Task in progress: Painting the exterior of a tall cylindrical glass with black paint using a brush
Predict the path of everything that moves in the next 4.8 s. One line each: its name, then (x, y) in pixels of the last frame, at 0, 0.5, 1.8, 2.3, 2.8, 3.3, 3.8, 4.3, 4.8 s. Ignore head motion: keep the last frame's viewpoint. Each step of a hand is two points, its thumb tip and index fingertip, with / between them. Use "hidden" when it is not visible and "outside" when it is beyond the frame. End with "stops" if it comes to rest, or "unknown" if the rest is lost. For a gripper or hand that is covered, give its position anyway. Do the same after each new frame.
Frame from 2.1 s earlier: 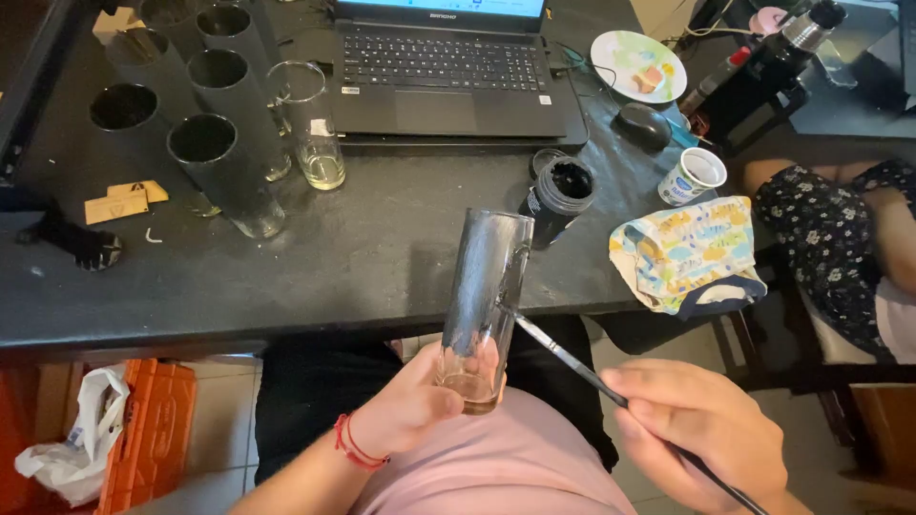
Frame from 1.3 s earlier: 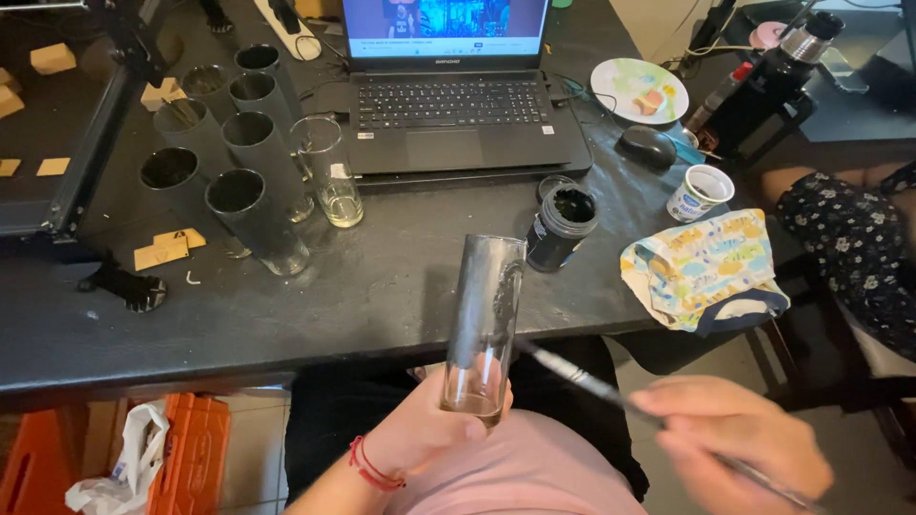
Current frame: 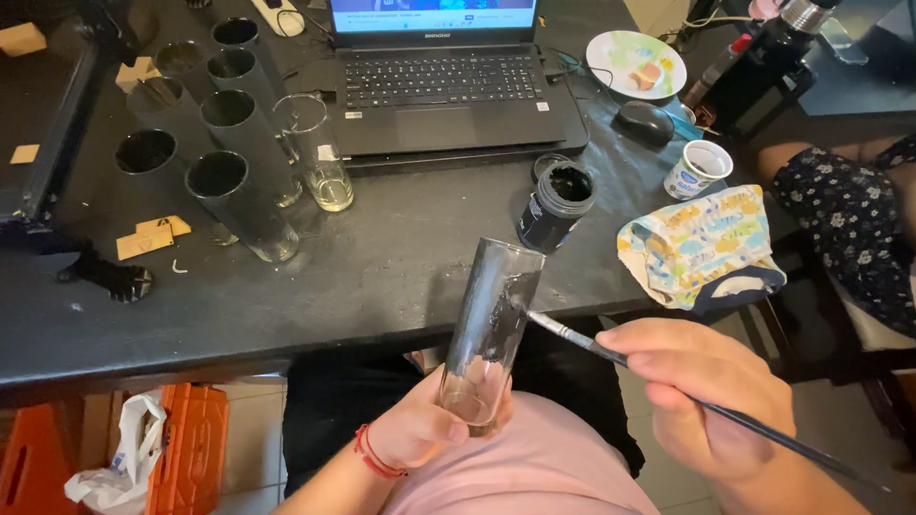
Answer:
tall glass partly painted black: (490, 335) (476, 328) (477, 321) (479, 318) (482, 311) (498, 313) (489, 309) (499, 310) (501, 344)
black-handled paintbrush: (680, 391) (729, 365) (648, 434) (664, 397) (636, 437) (638, 420) (645, 415) (647, 428) (713, 386)
left hand: (466, 438)/(473, 408) (447, 422)/(497, 396) (447, 419)/(490, 392) (464, 423)/(476, 399) (485, 420)/(475, 386) (500, 421)/(475, 393) (494, 406)/(464, 388) (501, 401)/(484, 380) (475, 443)/(496, 414)
right hand: (661, 385)/(635, 364) (793, 385)/(751, 355) (629, 438)/(604, 409) (687, 427)/(671, 384) (633, 458)/(611, 426) (634, 435)/(615, 407) (634, 407)/(613, 389) (626, 431)/(605, 410) (736, 398)/(730, 380)

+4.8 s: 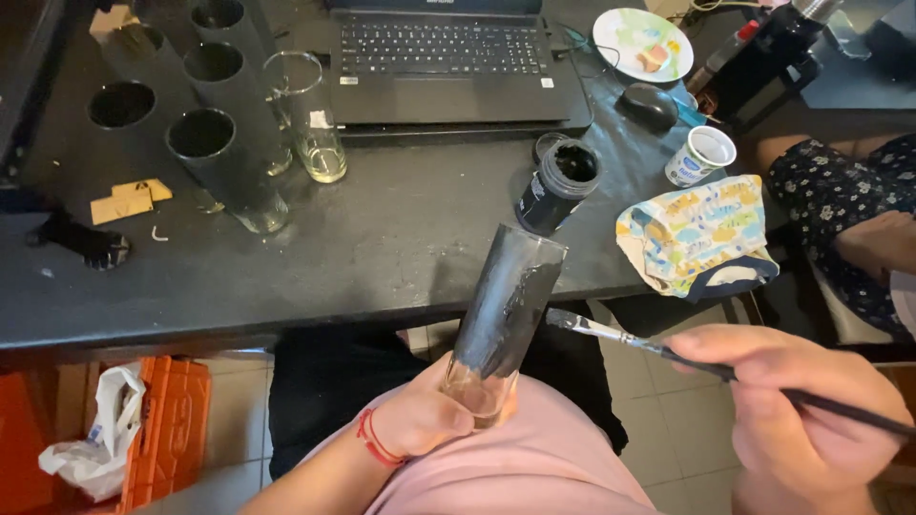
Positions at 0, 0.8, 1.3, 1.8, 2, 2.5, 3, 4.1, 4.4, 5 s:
tall glass partly painted black: (502, 323) (500, 309) (501, 309) (501, 310) (494, 312) (475, 313) (469, 316) (470, 317) (477, 321) (467, 300)
black-handled paintbrush: (723, 372) (690, 391) (688, 394) (678, 403) (683, 395) (682, 395) (698, 352) (647, 301) (630, 289) (632, 264)
left hand: (474, 424)/(494, 395) (495, 412)/(481, 394) (496, 412)/(481, 397) (495, 412)/(490, 396) (462, 410)/(492, 382) (410, 401)/(478, 400) (400, 402)/(470, 407) (401, 403)/(474, 409) (399, 407)/(476, 419) (401, 386)/(472, 391)
right hand: (746, 385)/(741, 367) (677, 400)/(686, 380) (670, 398)/(677, 375) (649, 387)/(651, 379) (657, 392)/(664, 377) (655, 379)/(663, 370) (676, 352)/(679, 333) (673, 302)/(656, 301) (670, 282)/(649, 303) (669, 257)/(636, 270)

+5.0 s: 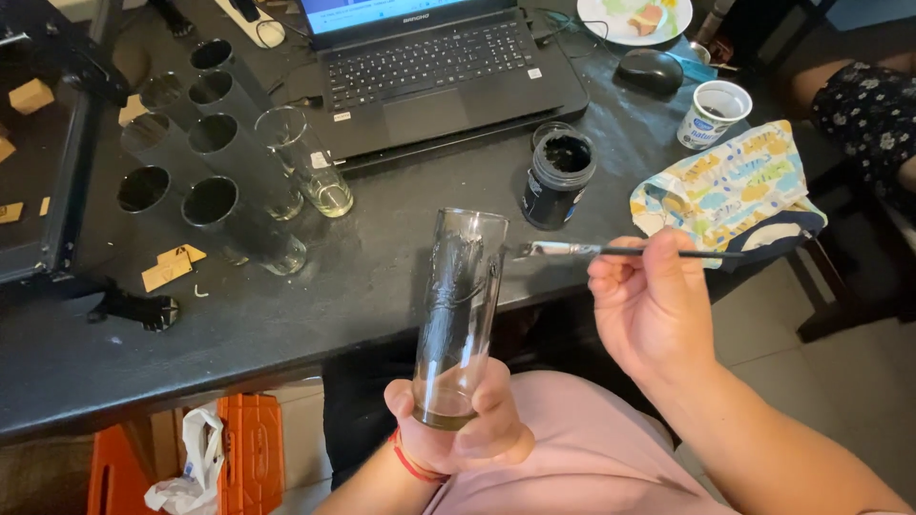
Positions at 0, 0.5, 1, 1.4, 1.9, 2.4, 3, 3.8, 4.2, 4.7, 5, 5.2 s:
tall glass partly painted black: (459, 318) (471, 307) (456, 312) (466, 316) (472, 322) (480, 323) (488, 326) (481, 308) (474, 311) stops
black-handled paintbrush: (630, 252) (711, 302) (658, 298) (671, 296) (675, 299) (659, 280) (656, 278) (719, 220) (870, 110) (835, 110) (836, 106) (821, 111)
left hand: (405, 411)/(476, 407) (442, 408)/(500, 387) (412, 406)/(479, 397) (424, 415)/(488, 399) (431, 421)/(494, 403) (444, 421)/(504, 402) (462, 428)/(518, 395) (441, 387)/(501, 385) (435, 387)/(498, 382) (436, 389)/(495, 381) stops
right hand: (666, 239)/(635, 257) (765, 324)/(735, 288) (660, 303)/(648, 289) (681, 299)/(664, 286) (700, 305)/(685, 293) (689, 279)/(670, 277) (693, 282)/(676, 276) (765, 219)/(740, 224) (907, 98)/(893, 110) (834, 97)/(826, 96) (831, 94)/(826, 92) (817, 99)/(813, 99)

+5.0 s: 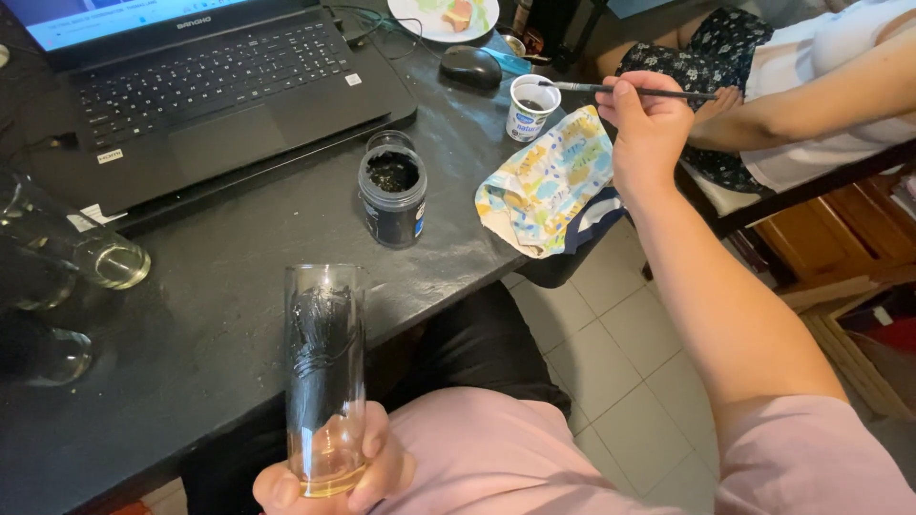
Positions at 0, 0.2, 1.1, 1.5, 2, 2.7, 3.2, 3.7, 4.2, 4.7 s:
tall glass partly painted black: (326, 378) (328, 377) (350, 364) (322, 369) (345, 371) (357, 357) (353, 359) (363, 348) (361, 356) (368, 377)
black-handled paintbrush: (627, 90) (617, 96) (637, 120) (555, 287) (518, 319) (535, 360) (527, 398) (534, 409) (520, 371) (535, 374)
left hand: (293, 492)/(366, 453) (294, 493)/(369, 452) (335, 480)/(396, 435) (296, 490)/(371, 445) (356, 494)/(383, 439) (392, 458)/(357, 456) (391, 464)/(355, 460) (400, 447)/(375, 432) (388, 461)/(343, 457) (394, 493)/(366, 479)
right hand: (621, 80)/(617, 78) (612, 85)/(609, 85) (666, 149)/(652, 109) (586, 304)/(596, 271) (515, 335)/(519, 306) (518, 369)/(512, 340) (502, 410)/(493, 388) (495, 424)/(487, 400) (492, 387)/(480, 360) (500, 391)/(496, 364)

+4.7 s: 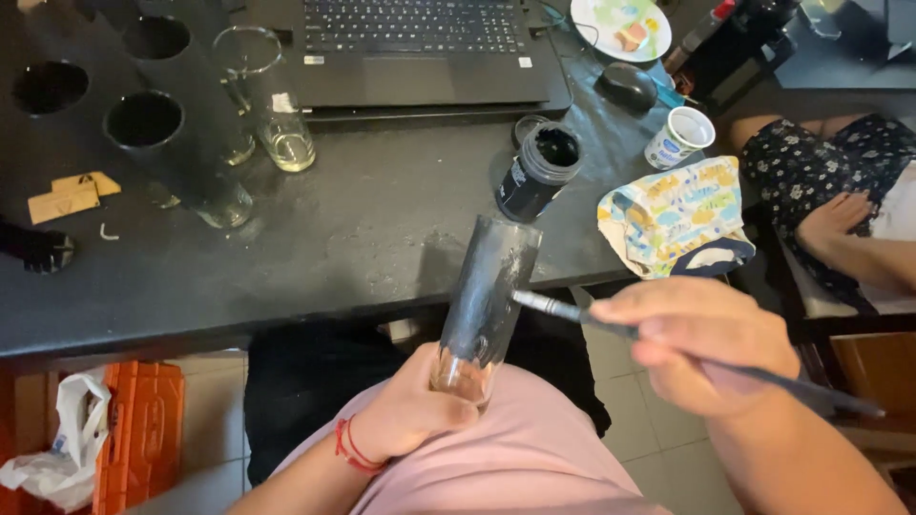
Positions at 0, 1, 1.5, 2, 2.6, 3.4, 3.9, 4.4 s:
tall glass partly painted black: (487, 312) (486, 321) (475, 319) (478, 310) (474, 317) (459, 309) stops
black-handled paintbrush: (680, 348) (728, 303) (744, 317) (647, 377) (689, 334) (686, 335) (657, 363) (692, 324)
left hand: (483, 415)/(455, 397) (467, 428)/(473, 398) (439, 419)/(467, 394) (466, 406)/(465, 381) (442, 412)/(477, 399) (395, 390)/(459, 399) (390, 380)/(461, 397) (388, 372)/(468, 353)
right hand: (637, 353)/(642, 329) (692, 294)/(701, 276) (731, 329)/(738, 308) (613, 386)/(626, 382) (650, 342)/(666, 336) (634, 334)/(643, 330) (622, 377)/(633, 359) (656, 314)/(676, 313)

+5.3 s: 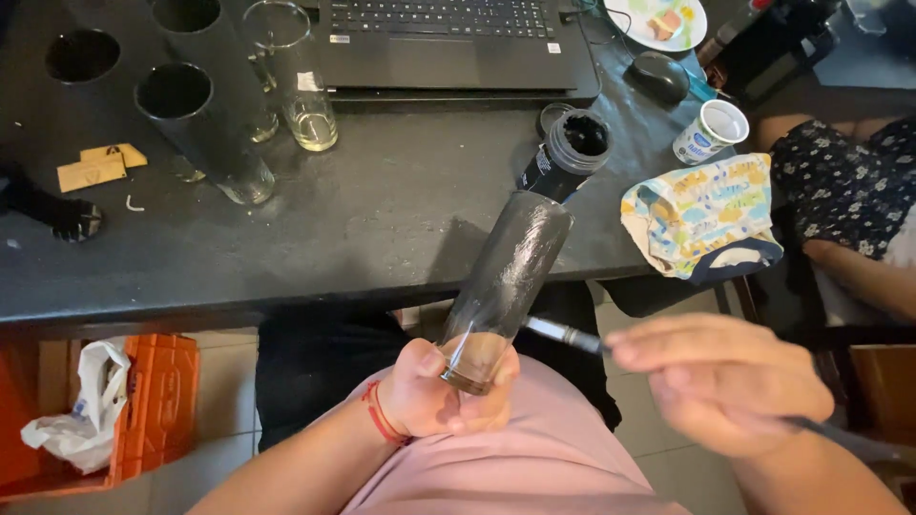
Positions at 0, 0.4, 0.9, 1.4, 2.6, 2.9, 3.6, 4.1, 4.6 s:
tall glass partly painted black: (505, 292) (502, 294) (508, 296) (510, 298) (513, 307) (509, 279) (505, 271) (510, 273) (517, 275)
black-handled paintbrush: (694, 383) (706, 343) (688, 383) (690, 430) (781, 342) (788, 340) (715, 366) (702, 311) (650, 334)
left hand: (437, 371)/(496, 383) (451, 373)/(502, 382) (482, 396)/(504, 372) (502, 397)/(464, 387) (515, 406)/(511, 347) (492, 378)/(479, 336) (451, 348)/(502, 362) (448, 346)/(492, 366) (452, 340)/(511, 376)
right hand: (647, 388)/(659, 381) (667, 331)/(684, 330) (669, 402)/(688, 391) (662, 456)/(662, 441) (777, 338)/(793, 348) (805, 344)/(828, 362) (712, 383)/(733, 376) (685, 315)/(701, 303) (641, 356)/(653, 358)

